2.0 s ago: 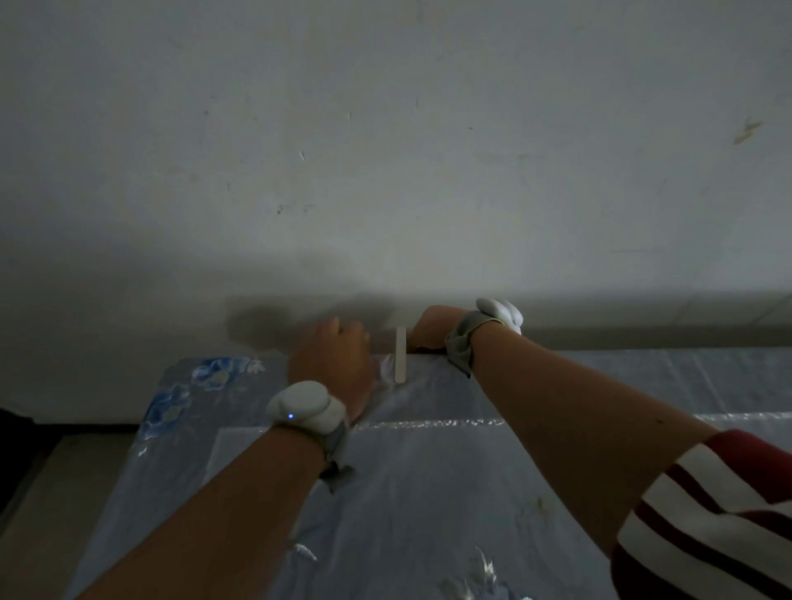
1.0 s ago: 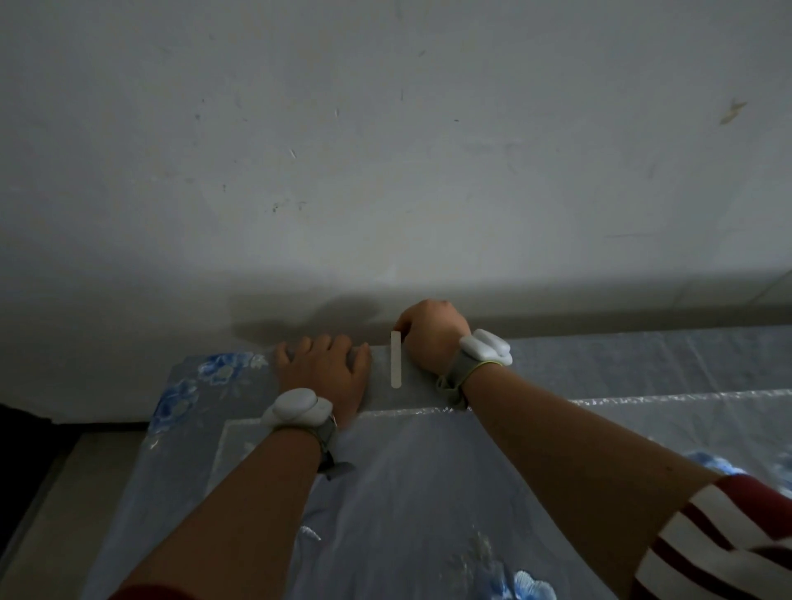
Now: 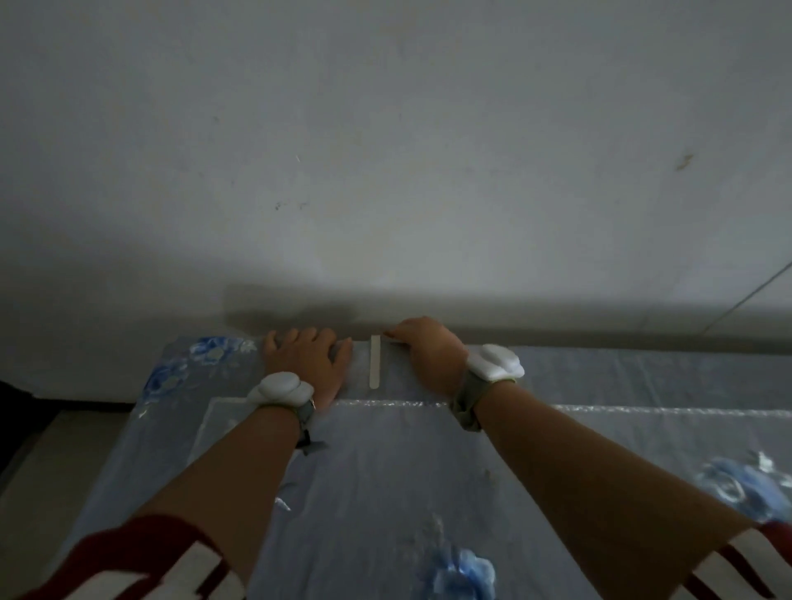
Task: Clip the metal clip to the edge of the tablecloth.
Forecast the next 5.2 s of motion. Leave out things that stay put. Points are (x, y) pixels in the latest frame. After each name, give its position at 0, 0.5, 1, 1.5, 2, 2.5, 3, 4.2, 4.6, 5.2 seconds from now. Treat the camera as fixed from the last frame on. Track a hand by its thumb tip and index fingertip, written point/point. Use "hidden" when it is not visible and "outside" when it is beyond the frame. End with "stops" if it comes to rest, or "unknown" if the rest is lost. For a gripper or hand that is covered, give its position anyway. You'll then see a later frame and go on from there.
left hand: (346, 341)/(330, 360) (429, 452)/(407, 404) outside outside unknown
right hand: (408, 352)/(387, 339) (618, 543)/(588, 526) outside outside outside unknown

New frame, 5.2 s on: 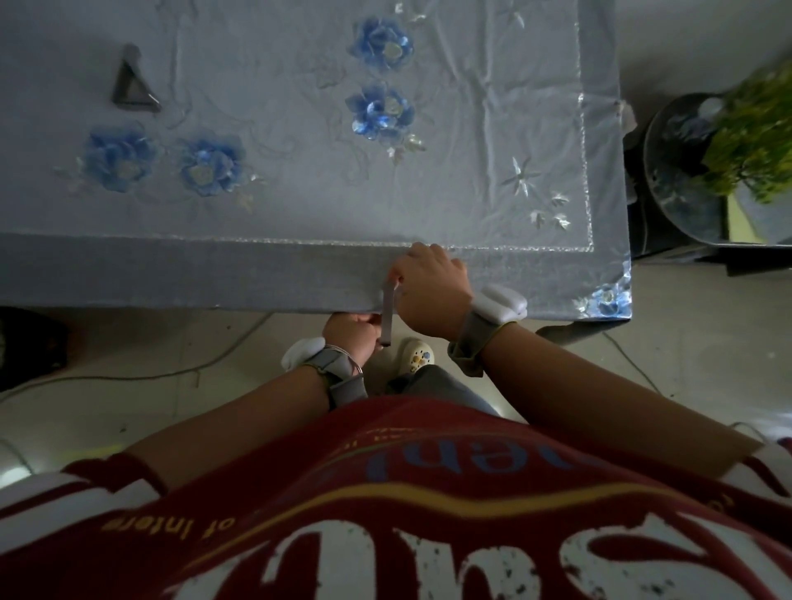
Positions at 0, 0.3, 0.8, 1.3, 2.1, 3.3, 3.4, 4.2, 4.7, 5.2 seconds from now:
triangular metal tablecloth clip: (387, 315) (388, 318) (388, 319) (388, 314) (387, 291) stops
triangular metal tablecloth clip: (132, 83) (132, 83) (132, 83) (132, 83) (132, 83) (174, 106) (181, 88) (128, 4) outside outside
left hand: (368, 328)/(381, 332) (376, 323)/(387, 331) (360, 316)/(367, 325) (344, 267)/(340, 219) (345, 272)/(340, 222) (177, 114)/(166, 117) (184, 88)/(175, 94) outside outside outside
right hand: (397, 280)/(386, 277) (410, 291)/(396, 264) (386, 353)/(407, 273) (383, 333)/(409, 265) (380, 315)/(406, 271) (293, 194)/(304, 147) (292, 196)/(303, 147) (294, 201)/(302, 153) outside outside

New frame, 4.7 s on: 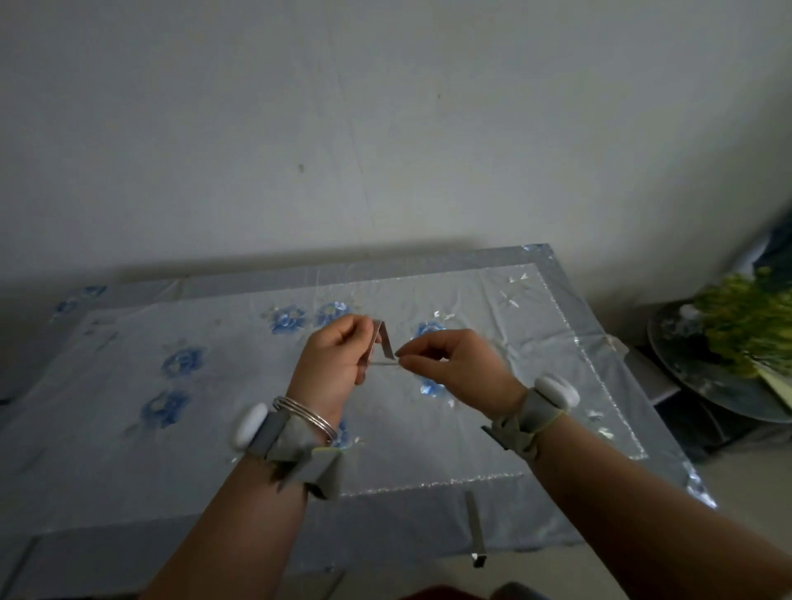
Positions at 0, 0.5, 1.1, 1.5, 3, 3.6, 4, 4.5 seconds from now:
triangular metal tablecloth clip: (381, 345) (511, 320) (672, 243) (671, 247) (604, 338) stops
left hand: (369, 321)/(382, 338) (486, 294)/(496, 318) (629, 261)/(630, 278) (627, 272)/(644, 281) (587, 340)/(576, 350) (578, 343)/(566, 353) (574, 329)/(569, 331) (563, 348)/(554, 328)
right hand: (402, 357)/(396, 354) (512, 333)/(502, 329) (648, 257)/(648, 259) (649, 260)/(657, 257) (614, 351)/(605, 349) (603, 349)/(594, 356) (619, 352)/(619, 349) (602, 342)/(613, 338)

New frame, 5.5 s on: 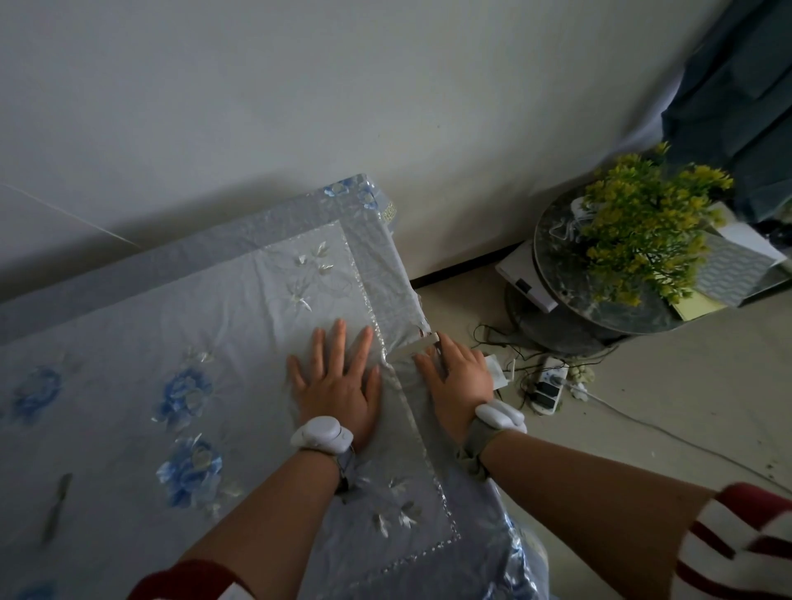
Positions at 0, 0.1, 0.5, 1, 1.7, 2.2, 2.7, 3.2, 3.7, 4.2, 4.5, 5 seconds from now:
triangular metal tablecloth clip: (57, 507) (57, 507) (57, 507) (57, 507) (46, 510) (65, 499) (24, 538) outside outside outside outside (53, 399)
left hand: (373, 371)/(364, 332) (373, 372)/(365, 333) (373, 366)/(367, 325) (306, 472)/(294, 426) (14, 558)/outside (22, 565)/(18, 555) outside outside outside outside outside outside
right hand: (421, 350)/(433, 328) (421, 351)/(433, 327) (421, 350)/(433, 331) (378, 424)/(376, 372) (134, 578)/(141, 524) (130, 575)/(133, 521) (71, 538)/(84, 508) outside outside outside outside outside

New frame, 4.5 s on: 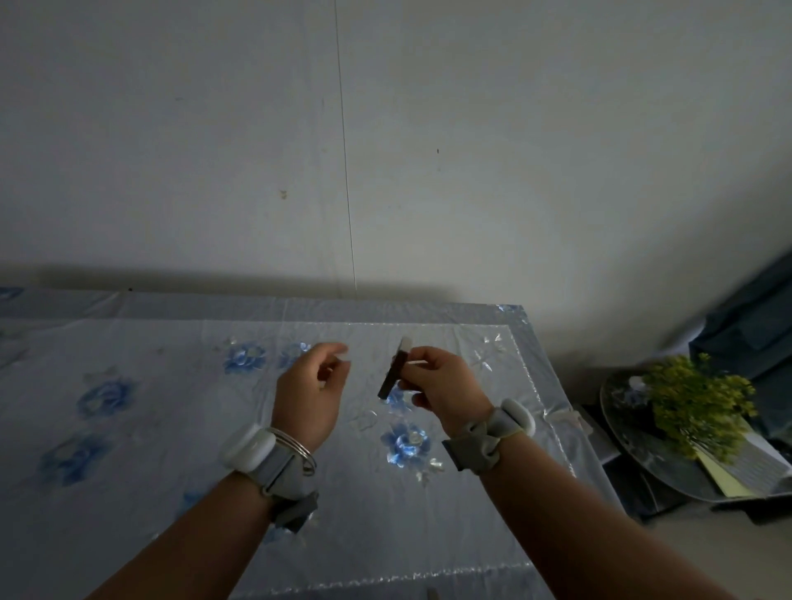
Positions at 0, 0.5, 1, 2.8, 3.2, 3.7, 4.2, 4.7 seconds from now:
triangular metal tablecloth clip: (395, 369) (453, 340) (447, 307) (404, 305) (400, 314) (402, 309) (404, 314) (405, 320)
left hand: (344, 359)/(348, 346) (443, 355)/(442, 364) (448, 314)/(446, 327) (411, 306)/(409, 315) (403, 297)/(396, 306) (391, 302)/(379, 311) stops
right hand: (400, 366)/(395, 363) (455, 334)/(448, 320) (453, 304)/(451, 304) (405, 305)/(405, 307) (406, 301)/(405, 302) (413, 298)/(402, 298) (415, 297)/(404, 300) (415, 298)/(405, 304)

